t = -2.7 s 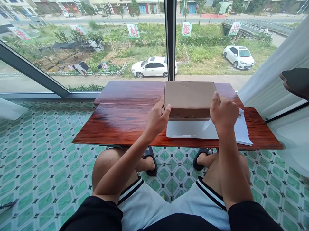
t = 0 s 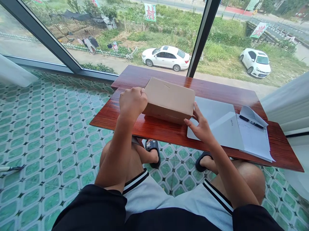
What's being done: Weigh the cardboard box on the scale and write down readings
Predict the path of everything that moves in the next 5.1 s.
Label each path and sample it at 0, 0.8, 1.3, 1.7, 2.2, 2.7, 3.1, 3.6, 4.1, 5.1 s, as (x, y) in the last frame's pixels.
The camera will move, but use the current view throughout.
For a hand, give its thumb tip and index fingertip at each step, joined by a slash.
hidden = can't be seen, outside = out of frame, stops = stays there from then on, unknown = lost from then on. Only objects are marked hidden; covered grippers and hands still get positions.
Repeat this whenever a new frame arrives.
black pen: (251, 122) (251, 122) (251, 122) (251, 122) (251, 122) (251, 122) (251, 122) (247, 120) (258, 118) (266, 129)
left hand: (145, 90)/(147, 97) (146, 91)/(142, 100) (157, 85)/(160, 83) (191, 105)/(197, 105) (212, 140)/(220, 143) (230, 155)/(231, 156) (253, 170)/(254, 171) (251, 164)/(259, 165) (249, 163)/(258, 163) (246, 162)/(255, 163)
right hand: (185, 119)/(195, 100) (182, 121)/(193, 100) (210, 110)/(201, 113) (223, 118)/(218, 123) (218, 130)/(218, 136) (224, 121)/(221, 126) (256, 118)/(252, 115) (253, 124)/(251, 121) (261, 122)/(261, 122) (253, 120)/(253, 128)

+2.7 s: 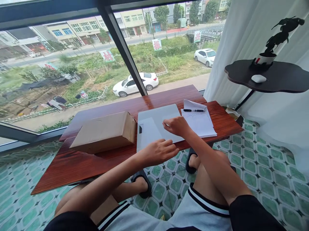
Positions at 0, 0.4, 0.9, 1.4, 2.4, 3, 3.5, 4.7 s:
black pen: (193, 110) (193, 110) (193, 110) (196, 105) (201, 112) stops
left hand: (172, 151)/(176, 151) (200, 153)/(204, 152) (203, 147)/(209, 144) (202, 146)/(208, 143) stops
right hand: (164, 123)/(168, 127) (188, 107)/(188, 106) (198, 111)/(197, 109) (199, 107)/(201, 107) (190, 109)/(195, 115) stops

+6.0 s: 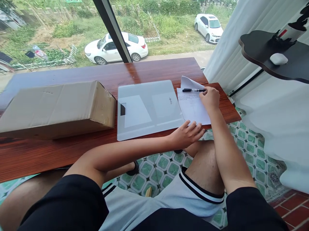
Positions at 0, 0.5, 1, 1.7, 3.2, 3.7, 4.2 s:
brown cardboard box: (58, 109) (58, 109) (58, 109) (58, 109) (64, 112) (62, 112) (56, 111)
left hand: (196, 135)/(203, 130) (195, 138)/(201, 133) (148, 127)/(158, 123) (60, 122)/(78, 114) (13, 115)/(24, 109) (13, 115)/(27, 109) outside/(11, 108)
right hand: (203, 94)/(202, 89) (192, 83)/(189, 88) (178, 85)/(175, 89) (169, 89)/(165, 91) (85, 114)/(104, 103) (83, 115)/(96, 104) (86, 114)/(88, 104)

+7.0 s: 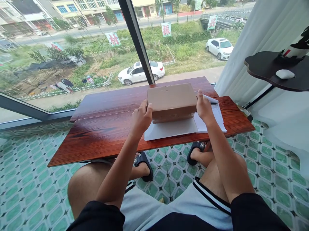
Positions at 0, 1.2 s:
left hand: (150, 104)/(151, 101) (134, 105)/(138, 98)
right hand: (200, 88)/(194, 103) (195, 90)/(190, 86)

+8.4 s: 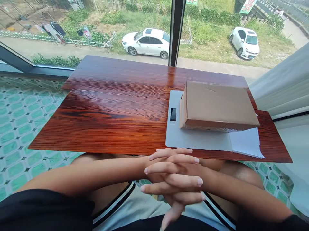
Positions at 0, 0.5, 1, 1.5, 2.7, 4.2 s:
left hand: (169, 152)/(172, 151) (159, 152)/(157, 156) (157, 148)/(142, 160) (158, 145)/(148, 154) (161, 145)/(148, 152) (161, 145)/(147, 153)
right hand: (179, 159)/(186, 160) (182, 154)/(191, 162) (179, 151)/(185, 155) (181, 150)/(189, 157) (183, 147)/(188, 152) (182, 148)/(188, 150)

